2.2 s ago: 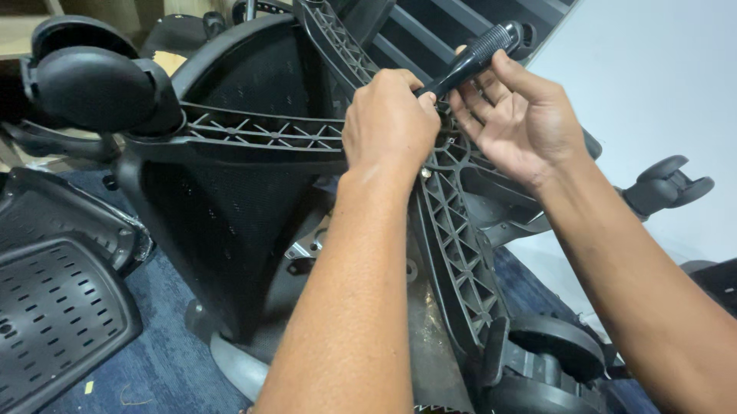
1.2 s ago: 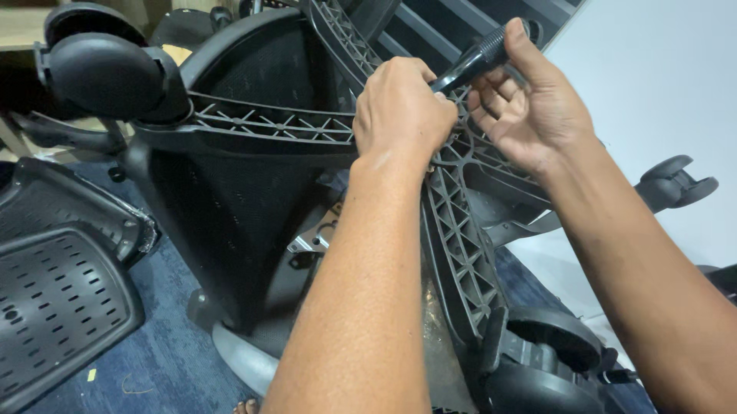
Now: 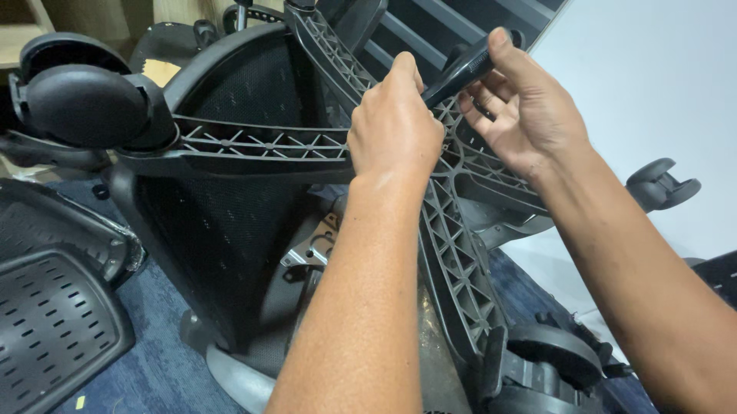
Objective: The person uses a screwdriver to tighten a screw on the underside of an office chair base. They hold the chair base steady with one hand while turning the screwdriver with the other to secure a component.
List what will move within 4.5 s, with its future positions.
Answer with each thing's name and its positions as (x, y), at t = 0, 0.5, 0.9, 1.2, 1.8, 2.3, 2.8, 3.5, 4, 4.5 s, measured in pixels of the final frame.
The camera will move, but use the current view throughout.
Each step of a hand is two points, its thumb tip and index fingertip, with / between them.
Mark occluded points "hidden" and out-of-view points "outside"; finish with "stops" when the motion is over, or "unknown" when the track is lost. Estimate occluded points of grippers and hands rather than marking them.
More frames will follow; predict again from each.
left hand: (416, 114)/(410, 92) (410, 118)/(416, 94) (432, 108)/(416, 93) (431, 111)/(412, 95) (429, 103)/(417, 89) (423, 112)/(415, 91) (432, 106)/(417, 92) (430, 110)/(418, 92) (441, 118)/(418, 104) (438, 112)/(413, 93)
right hand: (501, 40)/(487, 50) (505, 47)/(497, 58) (503, 48)/(497, 63) (505, 46)/(492, 57) (497, 53)/(484, 56) (499, 49)/(487, 66) (495, 39)/(481, 62) (511, 40)/(480, 48) (504, 54)/(468, 61) (493, 47)/(483, 46)

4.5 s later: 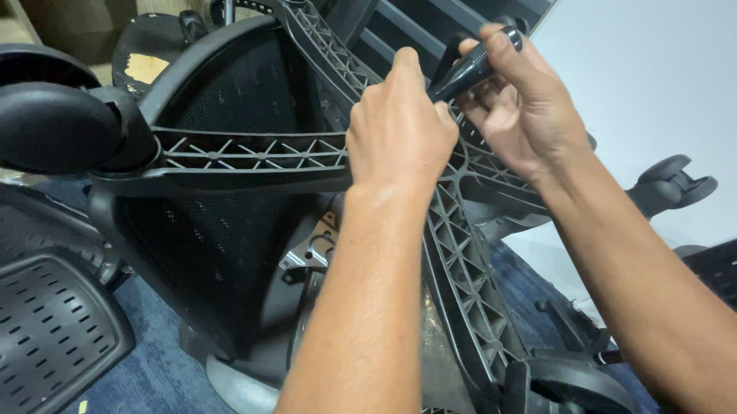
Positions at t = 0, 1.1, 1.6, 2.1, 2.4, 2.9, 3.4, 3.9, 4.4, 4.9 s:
left hand: (440, 108)/(413, 87) (441, 110)/(421, 97) (438, 118)/(423, 70) (440, 107)/(428, 94) (440, 117)/(428, 101) (438, 124)/(436, 102) (431, 120)/(427, 94) (436, 117)/(435, 89) (444, 118)/(441, 100) (448, 103)/(445, 98)
right hand: (500, 37)/(489, 35) (536, 30)/(511, 38) (529, 39)/(509, 26) (525, 42)/(524, 25) (522, 25)/(516, 26) (528, 46)/(514, 37) (503, 46)/(489, 43) (513, 45)/(500, 51) (512, 51)/(502, 52) (509, 56)/(513, 41)

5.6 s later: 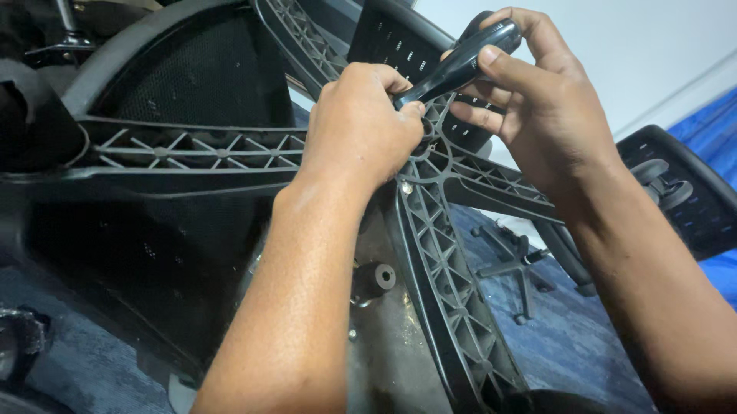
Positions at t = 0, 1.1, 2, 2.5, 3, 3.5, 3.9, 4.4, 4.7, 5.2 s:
black-handled screwdriver: (456, 66) (477, 54) (475, 60) (475, 53) (468, 57) (460, 58) (462, 57) (471, 54) stops
left hand: (422, 105)/(406, 86) (432, 90)/(415, 93) (442, 98)/(410, 94) (424, 96)/(429, 86) (426, 94)/(427, 74) (425, 111)/(410, 74) (420, 90)/(415, 79) (428, 101)/(420, 79) (429, 99)/(424, 79) (423, 96)/(422, 81)
right hand: (484, 58)/(485, 26) (511, 29)/(501, 16) (513, 30)/(503, 13) (507, 24)/(506, 18) (501, 35)/(499, 27) (498, 40)/(486, 24) (512, 14)/(491, 23) (522, 29)/(504, 17) (529, 31)/(510, 23) (525, 30)/(510, 30)

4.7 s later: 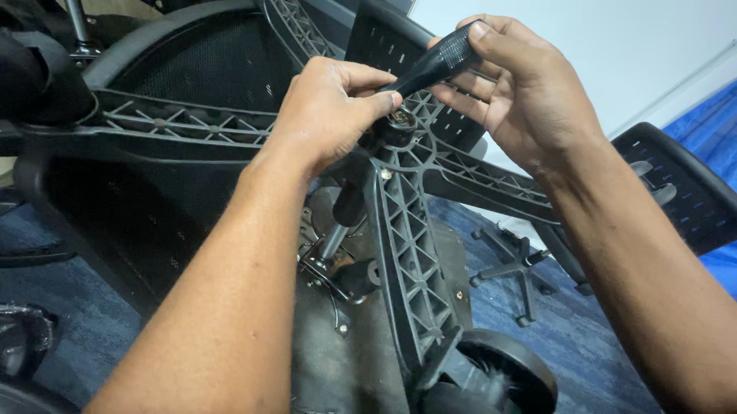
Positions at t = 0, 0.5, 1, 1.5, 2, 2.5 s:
black-handled screwdriver: (435, 64) (430, 65) (447, 49) (419, 92) (401, 105) (404, 101)
left hand: (395, 104)/(393, 85) (388, 101)/(391, 88) (409, 91)/(399, 67) (379, 117)/(376, 92) (364, 129)/(365, 111) (356, 113)/(363, 100)
right hand: (479, 35)/(466, 29) (474, 35)/(464, 35) (502, 29)/(495, 13) (467, 72)/(455, 67) (455, 88)/(436, 72) (451, 81)/(436, 82)

